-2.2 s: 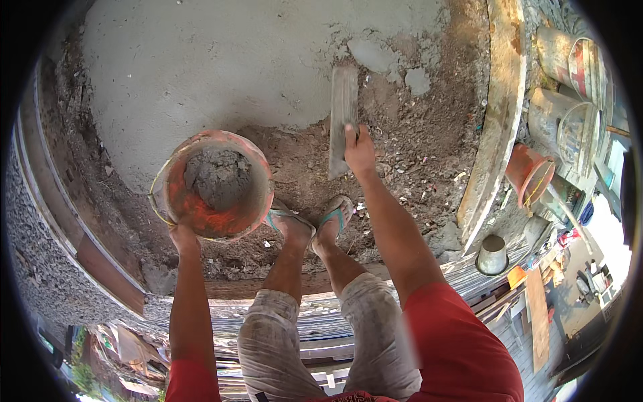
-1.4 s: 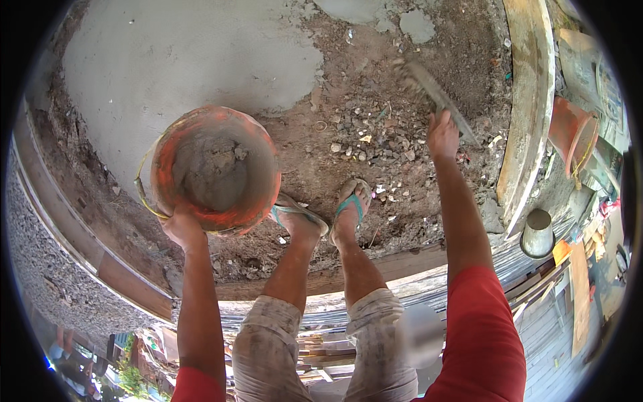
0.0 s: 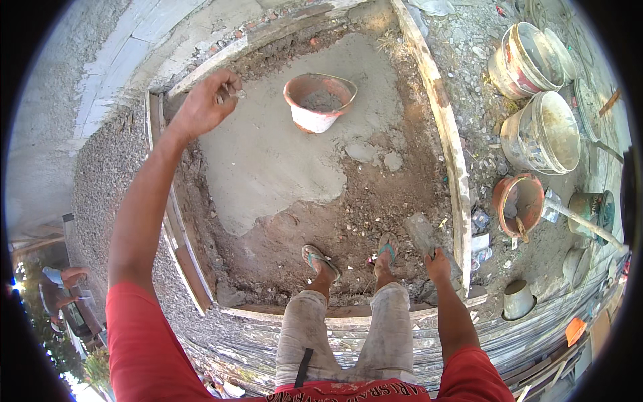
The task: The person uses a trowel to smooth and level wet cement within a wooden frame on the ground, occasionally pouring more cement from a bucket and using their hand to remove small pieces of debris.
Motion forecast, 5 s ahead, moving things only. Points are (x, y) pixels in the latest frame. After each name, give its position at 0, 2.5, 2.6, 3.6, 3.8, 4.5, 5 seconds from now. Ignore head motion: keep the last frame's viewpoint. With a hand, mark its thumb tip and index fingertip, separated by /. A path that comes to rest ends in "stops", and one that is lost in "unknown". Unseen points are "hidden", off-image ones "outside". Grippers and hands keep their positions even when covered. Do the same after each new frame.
orange cement bucket with whitish outside: (318, 103) (507, 289) (512, 273) (498, 275) stops
rectangular cement trowel: (433, 250) (411, 293) (414, 295) hidden hidden (351, 132) (363, 192)
left hand: (231, 97)/(232, 90) (523, 285)/(529, 272) (520, 298)/(529, 282) (319, 218)/(311, 207) (346, 247)/(343, 237) (321, 235)/(314, 226) (333, 288)/(334, 269)
right hand: (426, 255)/(436, 251) (405, 322)/(410, 317) (407, 330)/(413, 321) unknown

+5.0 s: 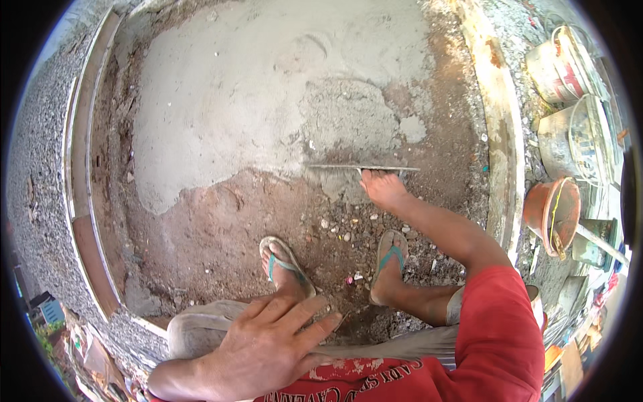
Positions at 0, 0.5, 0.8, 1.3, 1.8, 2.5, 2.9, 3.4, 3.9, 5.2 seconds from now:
rectangular cement trowel: (364, 168) (431, 184) (432, 174) (388, 148) (423, 144) (377, 154) (385, 175) (345, 130) (343, 160) (389, 50)
left hand: (316, 359)/(323, 316) (358, 108)/(358, 98) (355, 122)/(358, 104) (272, 304)/(286, 258) (264, 316)/(276, 277) (257, 327)/(268, 298) (274, 316)/(284, 285) (262, 315)/(265, 288) (265, 317)/(276, 289) (243, 260)/(249, 232)
right hand: (359, 172)/(368, 162) (427, 202)/(438, 206) (428, 189)/(438, 192) (382, 158)/(392, 157) (421, 141)/(430, 145) (380, 146)/(389, 152) (386, 169)/(398, 173) (340, 123)/(352, 129) (340, 155)/(358, 157) (372, 39)/(387, 43)

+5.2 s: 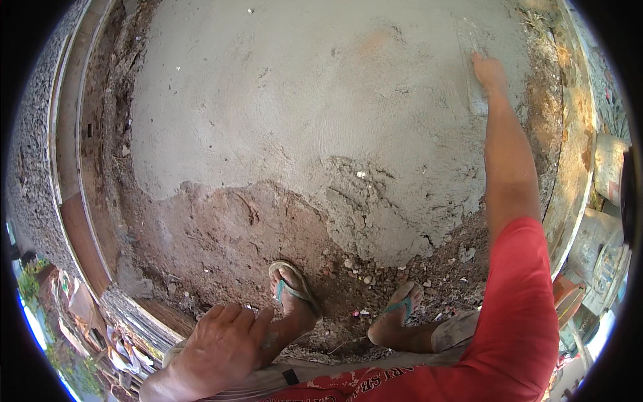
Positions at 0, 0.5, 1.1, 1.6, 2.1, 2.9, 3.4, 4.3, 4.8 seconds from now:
rectangular cement trowel: (475, 70) (384, 232) (409, 234) (394, 242) (440, 268) (378, 273) (427, 207) (345, 294) (328, 225)
left hand: (263, 350)/(270, 316) (270, 380)/(287, 359) (305, 399)/(300, 391) outside/(320, 396) outside outside outside outside outside
right hand: (460, 50)/(473, 60) (374, 235)/(390, 233) (400, 233)/(401, 234) (380, 245)/(390, 246) (441, 264)/(447, 267) (382, 276)/(390, 275) (430, 208)/(438, 212) (338, 296)/(352, 292) (330, 233)/(344, 223)

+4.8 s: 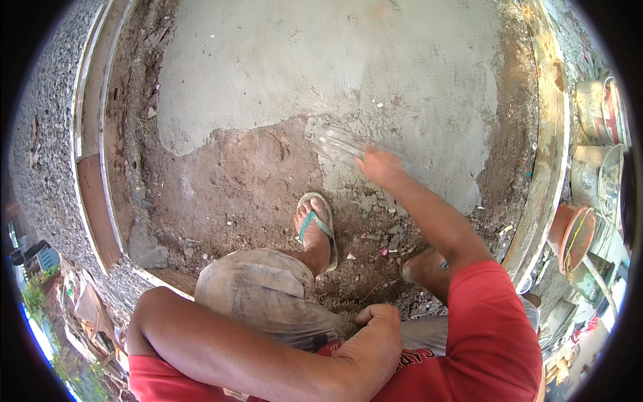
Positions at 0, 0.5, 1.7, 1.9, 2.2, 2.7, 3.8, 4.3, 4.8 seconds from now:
rectangular cement trowel: (362, 153) (360, 135) (375, 179) (449, 187) (441, 172) (382, 235) (463, 94) (451, 89) (389, 115)
left hand: (365, 352)/(362, 337) (362, 333)/(355, 320) (345, 338)/(342, 324) (344, 336)/(342, 321) (346, 341)/(342, 326) (361, 334)/(355, 318) (364, 293)/(374, 261) (367, 273)/(371, 249) (391, 280)/(386, 264)
right hand: (364, 158)/(375, 152) (362, 142)/(372, 134) (367, 188)/(379, 187) (443, 187)/(454, 191) (436, 170)/(440, 178) (369, 237)/(380, 236) (457, 93)/(468, 97) (454, 86)/(456, 98) (383, 128)/(393, 122)

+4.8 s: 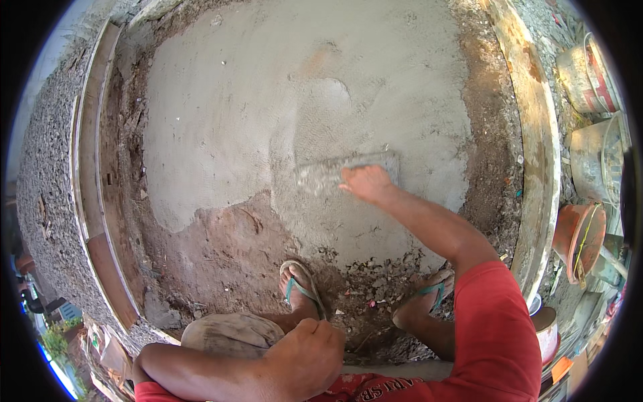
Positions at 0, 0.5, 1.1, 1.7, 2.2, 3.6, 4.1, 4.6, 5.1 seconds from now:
rectangular cement trowel: (349, 173) (351, 78) (374, 266) (351, 81) (407, 43) (415, 128) (406, 131) stops
left hand: (323, 362)/(323, 347) (324, 324)/(328, 301) (345, 381)/(339, 371) (318, 359)/(314, 345) (298, 327)/(300, 306) (377, 167)/(380, 159) outside (394, 23)/(397, 17) outside
right hand: (343, 189)/(355, 179) (356, 69)/(369, 71) (369, 272)/(378, 263) (349, 83)/(364, 82) (399, 37)/(408, 46) (411, 140)/(422, 139) (400, 135)/(408, 134) stops

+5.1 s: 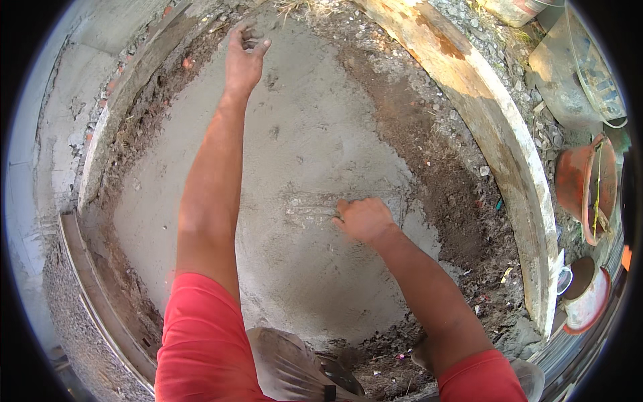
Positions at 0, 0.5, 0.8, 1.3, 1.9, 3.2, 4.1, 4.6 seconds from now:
rectangular cement trowel: (342, 212) (331, 206) (285, 105) (330, 68) (260, 141) (359, 340) (301, 325) (494, 304)
left hand: (273, 46)/(258, 31) (280, 245)/(229, 216) (286, 249)/(235, 217) (286, 248)/(237, 216) (282, 244)/(236, 215) outside outside outside
right hand: (340, 221)/(349, 212) (331, 218)/(345, 206) (282, 112)/(295, 102) (318, 63)/(338, 67) (256, 132)/(272, 126) (356, 350)/(368, 337) (303, 332)/(312, 322) (491, 320)/(506, 294)

